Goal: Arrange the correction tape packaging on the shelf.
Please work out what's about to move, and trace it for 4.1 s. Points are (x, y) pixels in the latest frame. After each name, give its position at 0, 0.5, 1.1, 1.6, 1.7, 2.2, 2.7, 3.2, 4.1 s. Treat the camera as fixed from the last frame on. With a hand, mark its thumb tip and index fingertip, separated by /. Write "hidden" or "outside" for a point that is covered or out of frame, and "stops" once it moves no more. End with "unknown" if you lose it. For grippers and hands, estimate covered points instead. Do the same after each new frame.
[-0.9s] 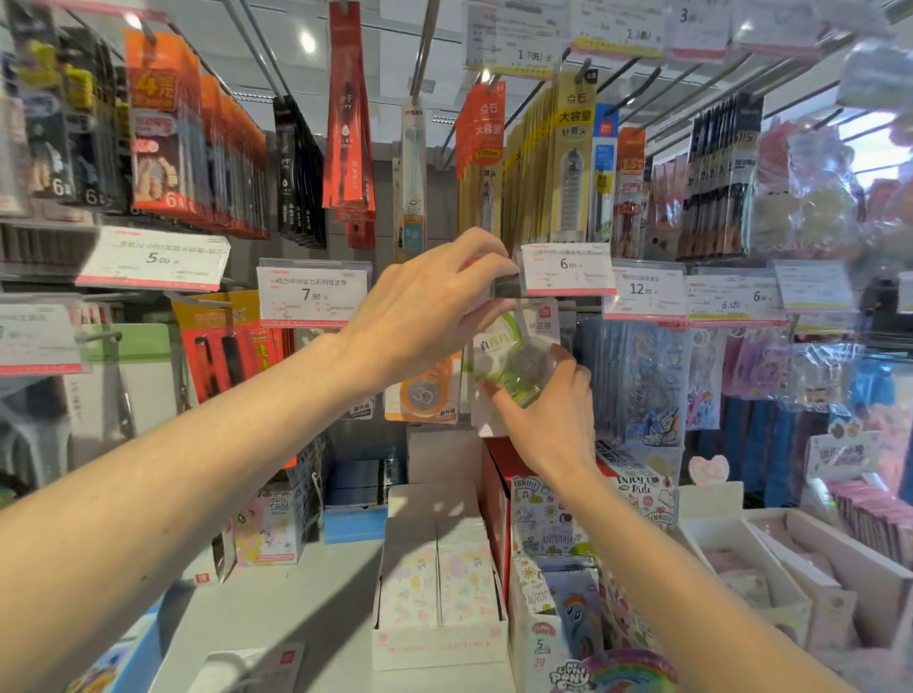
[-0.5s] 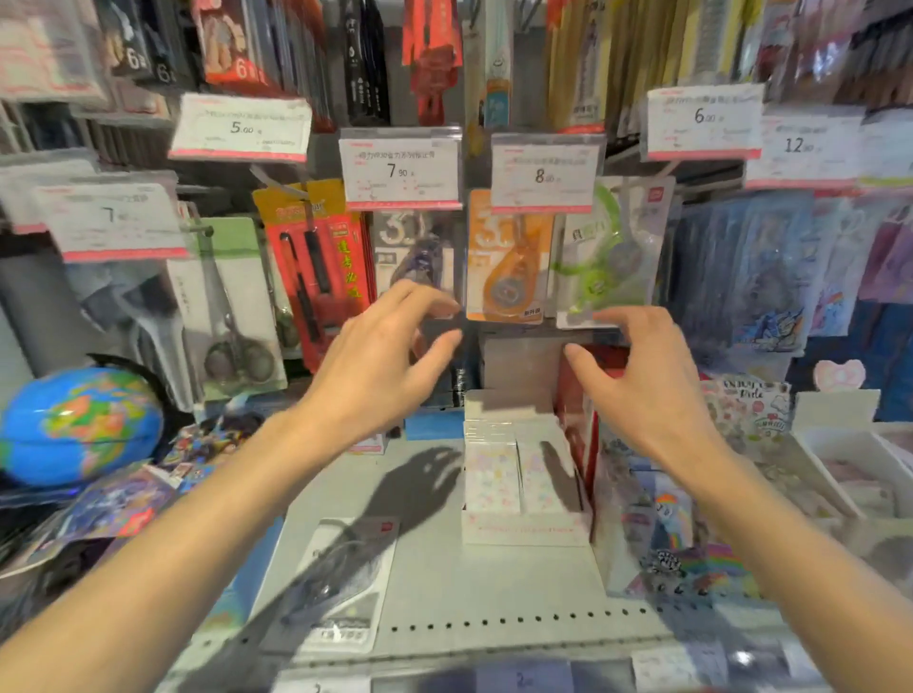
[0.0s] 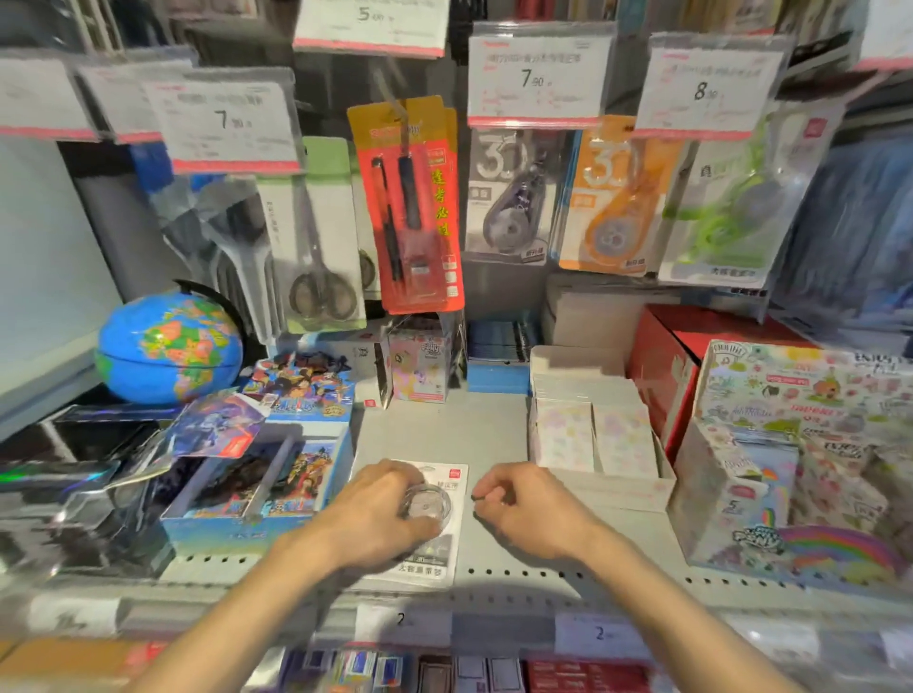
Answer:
white pack of grey correction tape: (419, 523) (419, 488) (438, 390) (591, 320) (684, 296) outside (742, 236) (637, 155) (563, 161)
white 7.90 price tag: (538, 77) (538, 77) (538, 77) (538, 77) (538, 77) (538, 77) (538, 77) (550, 38) (543, 43)
left hand: (440, 525)/(419, 493) (441, 493)/(426, 440) (418, 382)/(412, 351) (513, 322)/(510, 310) (554, 304)/(554, 299) (640, 240)/(635, 245) (493, 115)/(522, 51) (529, 57)/(518, 9) (522, 70)/(515, 20)
right hand: (484, 499)/(476, 505) (469, 488)/(466, 481) (514, 405)/(493, 373) (587, 326)/(590, 283) (609, 337)/(635, 258) (722, 327)/(750, 206) (639, 314)/(684, 190) (550, 260)/(618, 153) (500, 228)/(541, 207)

